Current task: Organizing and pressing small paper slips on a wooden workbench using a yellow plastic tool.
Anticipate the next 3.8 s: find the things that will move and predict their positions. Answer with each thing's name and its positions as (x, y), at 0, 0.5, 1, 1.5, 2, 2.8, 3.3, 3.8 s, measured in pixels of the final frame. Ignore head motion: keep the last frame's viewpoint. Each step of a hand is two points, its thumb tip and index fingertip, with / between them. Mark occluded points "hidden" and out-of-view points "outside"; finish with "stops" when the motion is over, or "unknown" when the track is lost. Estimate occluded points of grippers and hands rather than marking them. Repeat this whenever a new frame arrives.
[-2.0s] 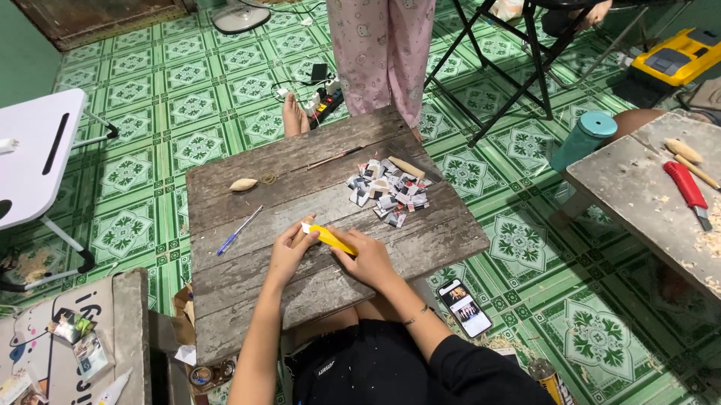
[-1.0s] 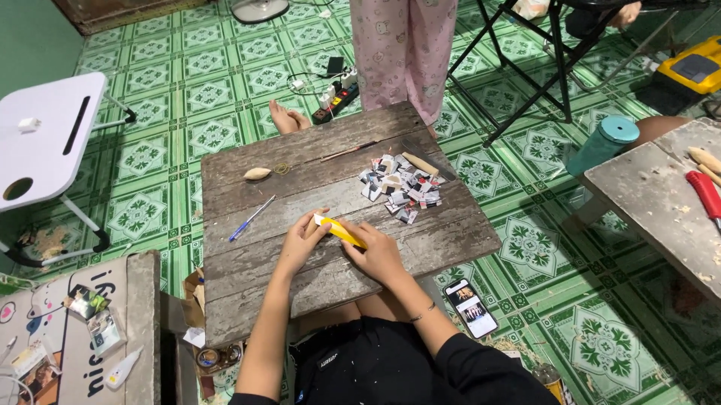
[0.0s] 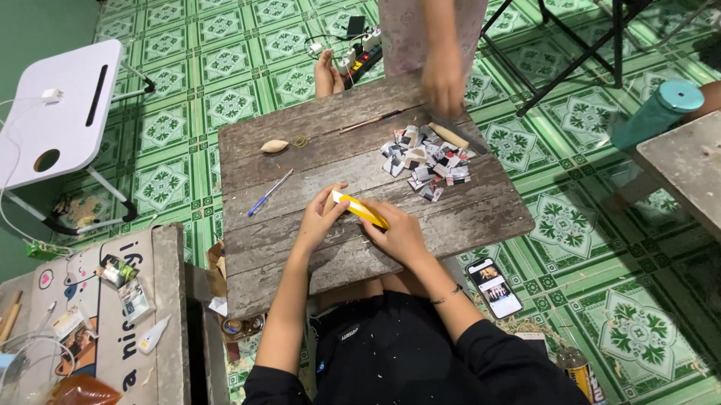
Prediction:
yellow utility knife: (360, 210) (362, 210) (362, 208) (361, 208) (365, 204) (367, 206) (377, 207) (377, 207)
tapered wooden piece: (337, 191) (338, 192) (338, 191) (338, 190) (320, 191) (321, 192) stops
pile of small paper slips: (424, 161) (424, 161) (424, 161) (424, 161) (424, 161) (424, 161) (424, 161) (409, 157)
left hand: (349, 201)/(344, 183) (347, 202)/(344, 187) (348, 200)/(345, 186) (347, 200)/(345, 185) (321, 186)/(329, 177) stops
right hand: (364, 222)/(361, 202) (364, 222)/(358, 201) (364, 222)/(358, 201) (364, 221)/(359, 200) (371, 216)/(369, 198) (370, 217)/(372, 198) (397, 204)/(424, 176) (391, 183)/(425, 136)

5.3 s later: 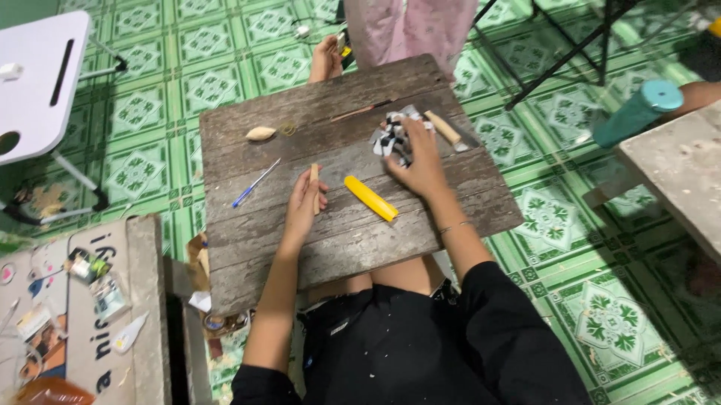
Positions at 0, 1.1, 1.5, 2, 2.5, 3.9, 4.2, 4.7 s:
yellow utility knife: (371, 198) (367, 184) (351, 200) stops
left hand: (314, 180)/(319, 166) (314, 179)/(324, 175) (313, 187)/(331, 174) (338, 193)/(333, 173) (340, 194)/(336, 173) stops
right hand: (384, 158)/(403, 118) (370, 197)/(375, 178) (354, 211)/(355, 195) stops

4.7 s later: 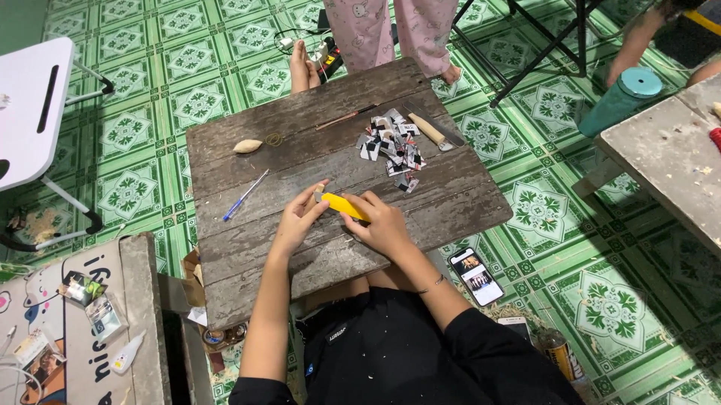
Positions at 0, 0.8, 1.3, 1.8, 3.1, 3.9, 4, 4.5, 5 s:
tapered wooden piece: (317, 192) (316, 194) (316, 194) (316, 194) (313, 211) (313, 209) stops
right hand: (344, 217)/(345, 199) (346, 215)/(347, 197) (347, 216)/(347, 198) (347, 218)/(346, 197) (400, 225)/(392, 224) (381, 230)/(386, 232) (382, 229)/(385, 230) (381, 162)/(387, 142) (383, 150)/(382, 141)

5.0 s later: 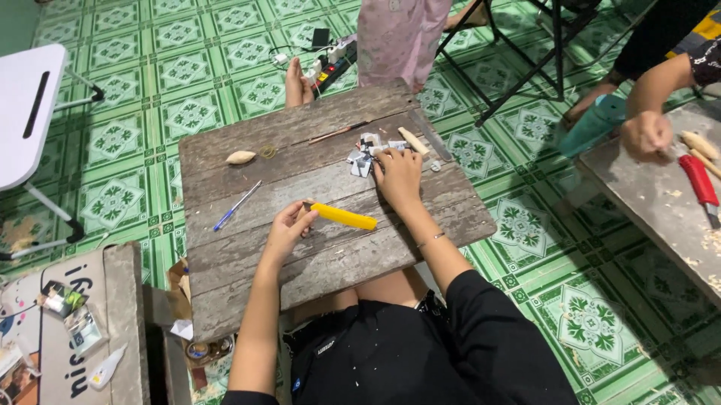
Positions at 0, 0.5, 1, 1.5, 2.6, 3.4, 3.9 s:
yellow utility knife: (344, 217) (345, 215) (343, 216) (343, 215) (309, 217) (301, 213) (332, 189)
tapered wooden piece: (304, 216) (305, 215) (304, 215) (304, 216) (274, 202) (264, 203) (287, 205)
black and white paper slip: hidden (396, 163) (440, 164) (390, 196) (353, 226) (344, 214) (344, 214)
left hand: (316, 212)/(315, 203) (316, 211)/(316, 201) (315, 211)/(314, 201) (315, 211)/(315, 200) (285, 196)/(285, 199) (275, 196)/(278, 196) (291, 205)/(288, 196)
right hand: (376, 164)/(375, 155) (394, 166)/(394, 149) (434, 171)/(442, 148) (380, 212)/(391, 180) (352, 241)/(350, 216) (312, 236)/(309, 211) (340, 205)/(343, 187)

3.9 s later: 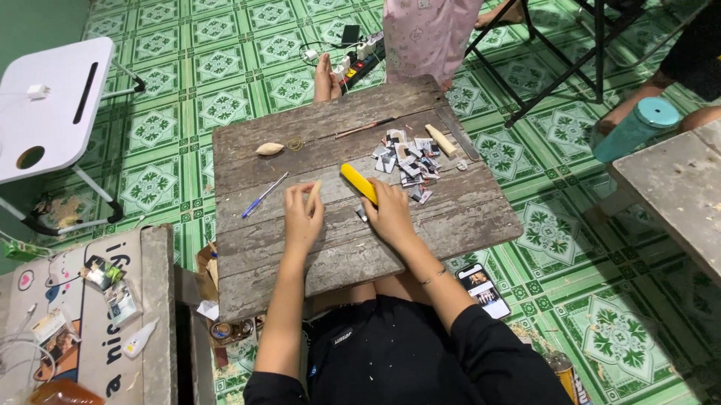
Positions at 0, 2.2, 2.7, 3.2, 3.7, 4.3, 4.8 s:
yellow utility knife: (358, 182) (374, 181) stops
small grey paper slip: hidden hidden hidden (586, 42) (490, 164) (468, 148) (450, 150)
right hand: (365, 198)/(369, 180) outside outside (581, 54)/(622, 22) (506, 167)/(500, 160) (475, 159)/(468, 142) (458, 176)/(462, 153)

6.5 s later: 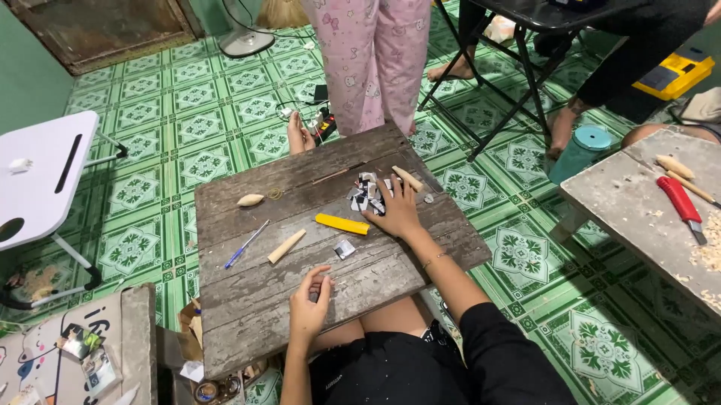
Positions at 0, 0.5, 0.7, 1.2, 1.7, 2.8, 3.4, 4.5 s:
right hand: (364, 213)/(379, 179) (390, 202)/(380, 178) (388, 194)/(380, 171) (385, 184)/(385, 150) (365, 199)/(368, 177) (363, 206)/(375, 179) (369, 206)/(380, 183) (375, 207)/(380, 188)

